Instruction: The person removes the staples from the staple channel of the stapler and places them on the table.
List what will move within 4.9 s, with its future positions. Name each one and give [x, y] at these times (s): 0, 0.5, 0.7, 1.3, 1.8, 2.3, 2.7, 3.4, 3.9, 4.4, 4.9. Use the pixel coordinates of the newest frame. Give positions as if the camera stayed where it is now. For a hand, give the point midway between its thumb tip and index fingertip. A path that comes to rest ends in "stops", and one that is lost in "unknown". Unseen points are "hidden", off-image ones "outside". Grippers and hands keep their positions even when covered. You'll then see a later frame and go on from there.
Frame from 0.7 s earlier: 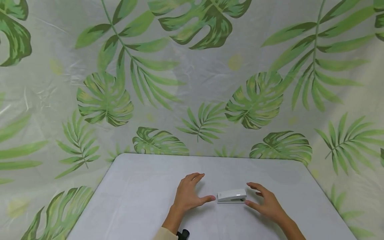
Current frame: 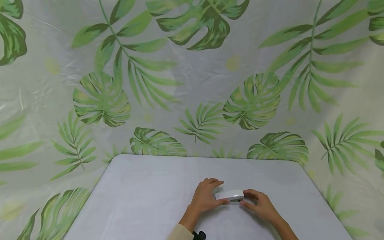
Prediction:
white stapler: [230, 197] [231, 196] [231, 196] [232, 196] [231, 194] [228, 196] [225, 197] [223, 198] [221, 198] [223, 198] [226, 198]
left hand: [229, 190] [237, 195] [239, 195] [240, 193] [237, 189] [229, 186] [222, 186] [205, 192] [205, 191] [218, 186] [227, 192]

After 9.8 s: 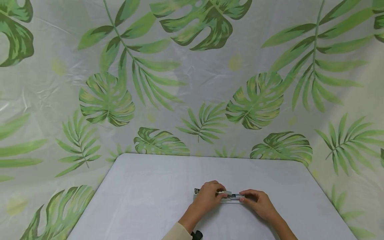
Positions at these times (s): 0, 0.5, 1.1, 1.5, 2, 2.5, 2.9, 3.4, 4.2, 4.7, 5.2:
silver strip of staples: [227, 193] [225, 190] [218, 188] [214, 187] [207, 185] [200, 186] [192, 187] [186, 191] [184, 196] stops
left hand: [228, 191] [225, 189] [219, 187] [214, 186] [208, 184] [201, 185] [194, 186] [188, 189] [185, 195] stops

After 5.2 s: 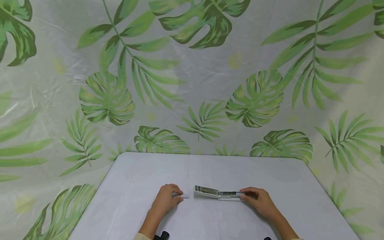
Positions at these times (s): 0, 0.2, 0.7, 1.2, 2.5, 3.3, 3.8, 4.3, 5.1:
left hand: [185, 195] [185, 195] [190, 190] [198, 185] [225, 181] [230, 186] [236, 192] [237, 195] [239, 195]

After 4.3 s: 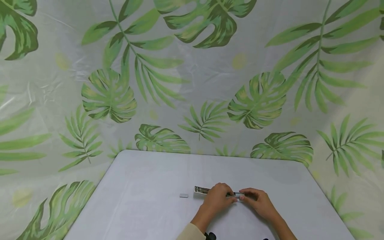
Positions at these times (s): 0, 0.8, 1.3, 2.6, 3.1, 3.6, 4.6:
white stapler: [230, 196] [231, 197] [208, 192] [208, 192] [208, 192] [205, 192] [225, 197]
silver strip of staples: hidden hidden hidden hidden [238, 193] [236, 192] [227, 187]
left hand: [237, 196] [238, 196] [239, 192] [241, 193] [239, 192] [236, 190] [226, 185]

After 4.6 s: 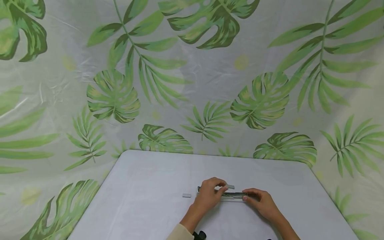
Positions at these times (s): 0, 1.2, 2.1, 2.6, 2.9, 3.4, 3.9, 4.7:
silver strip of staples: [230, 187] [212, 179] [199, 178] [190, 180] [184, 182] [179, 188] [178, 193] [176, 194]
left hand: [229, 185] [212, 178] [199, 177] [191, 179] [184, 181] [179, 186] [178, 191] [177, 193]

